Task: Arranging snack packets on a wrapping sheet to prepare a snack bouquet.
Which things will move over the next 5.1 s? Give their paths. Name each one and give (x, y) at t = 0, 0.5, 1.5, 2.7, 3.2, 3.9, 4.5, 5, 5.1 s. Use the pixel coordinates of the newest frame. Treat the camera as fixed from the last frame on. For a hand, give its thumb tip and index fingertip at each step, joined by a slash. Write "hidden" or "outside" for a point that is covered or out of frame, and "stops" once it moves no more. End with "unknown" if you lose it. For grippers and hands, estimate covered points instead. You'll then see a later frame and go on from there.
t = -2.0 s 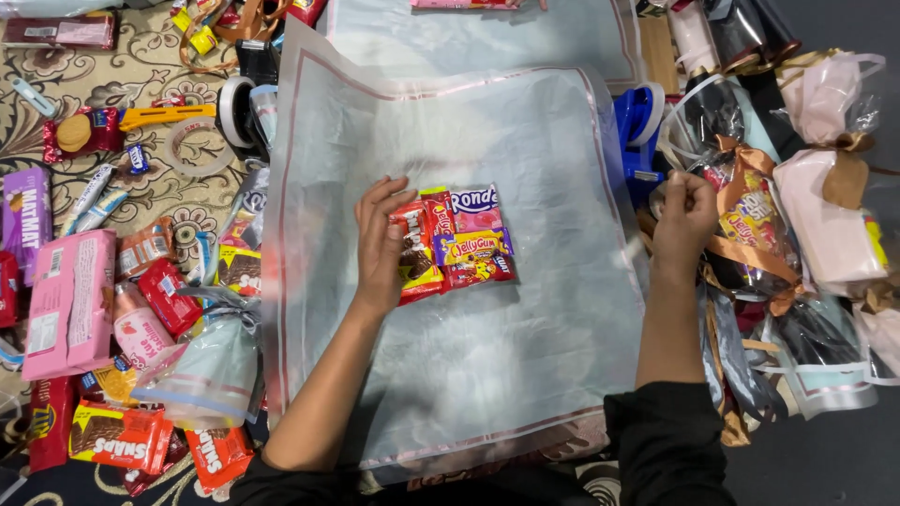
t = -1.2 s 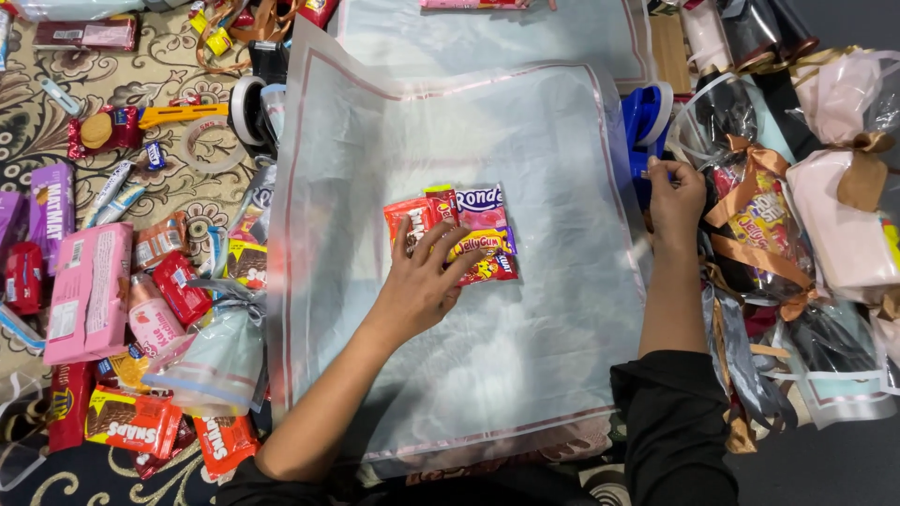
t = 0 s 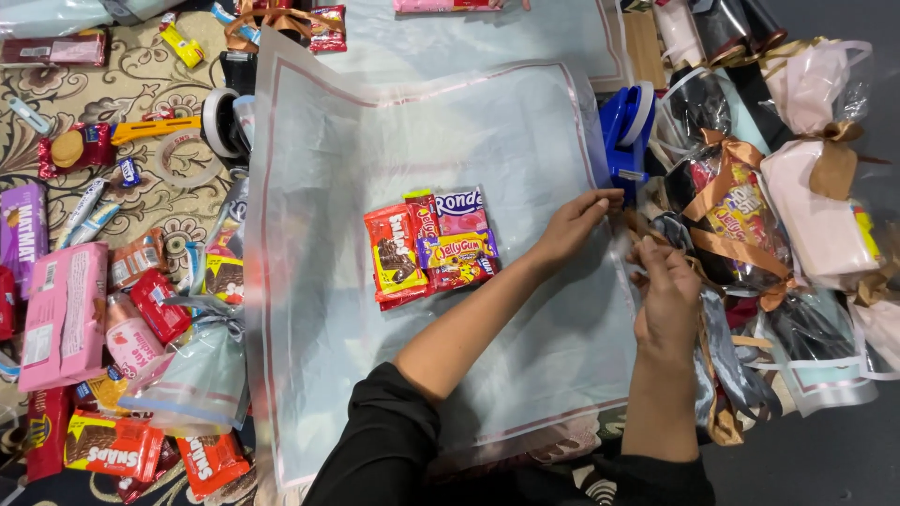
strip of clear tape: (630, 229) (624, 252) (606, 254) (414, 245) stops
left hand: (605, 199)/(623, 191) (607, 174)/(626, 184) (620, 164)/(622, 167) (362, 196)/(356, 184) (373, 198)/(361, 184) (380, 202)/(369, 190) stops
right hand: (647, 239)/(638, 253) (626, 315)/(620, 325) (590, 325)/(587, 330) (460, 295)/(473, 290) (457, 299)/(470, 295) (457, 298)/(471, 296) (453, 292)/(468, 289) (451, 298)/(464, 299) (441, 305)/(444, 286)

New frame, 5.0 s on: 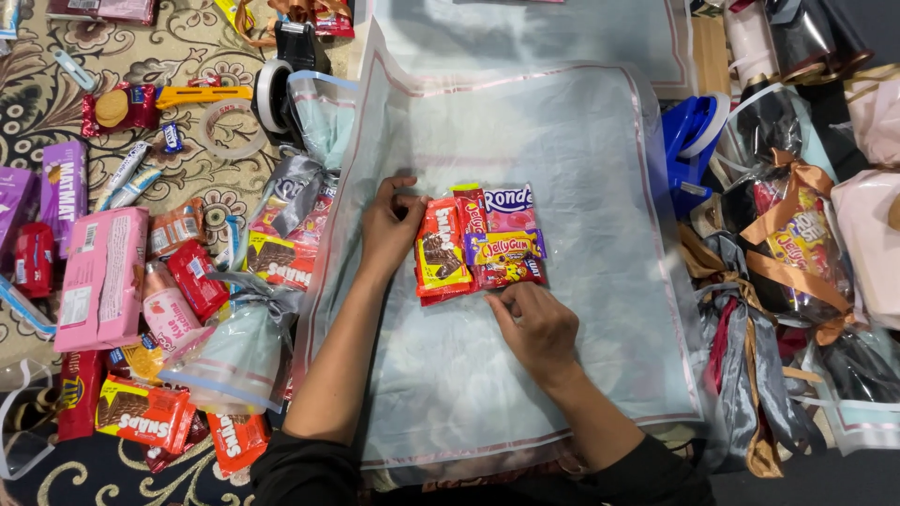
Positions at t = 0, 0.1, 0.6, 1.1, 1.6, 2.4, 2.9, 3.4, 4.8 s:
left hand: (427, 201)/(418, 186) (424, 200)/(417, 186) (411, 186)/(420, 196) (426, 196)/(412, 204) (427, 195)/(406, 185) (426, 200)/(424, 205) (437, 204)/(432, 194) (431, 198)/(434, 176) (418, 191)/(435, 171)
right hand: (490, 300)/(504, 303) (480, 306)/(487, 288) (457, 320)/(450, 279) (456, 318)/(449, 278) (457, 319)/(450, 279) (456, 319)/(449, 280) (456, 320)/(449, 281) (488, 299)/(492, 268) (536, 266)/(545, 231)

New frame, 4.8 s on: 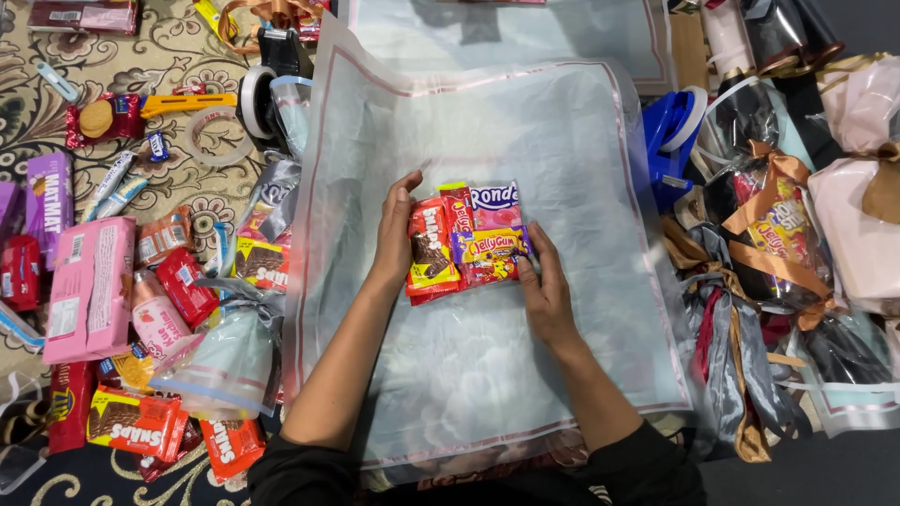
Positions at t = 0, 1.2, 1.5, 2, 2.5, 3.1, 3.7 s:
left hand: (402, 191)/(420, 171) (428, 210)/(421, 188) (426, 210)/(421, 189) (426, 207)/(419, 188) (427, 211)/(417, 189) (424, 210)/(424, 199) (407, 209)/(416, 191)
right hand: (523, 262)/(531, 227) (494, 287)/(511, 233) (487, 288)/(511, 231) (452, 305)/(475, 247) (436, 290)/(449, 246) (436, 290)/(449, 245) (473, 298)/(496, 222)

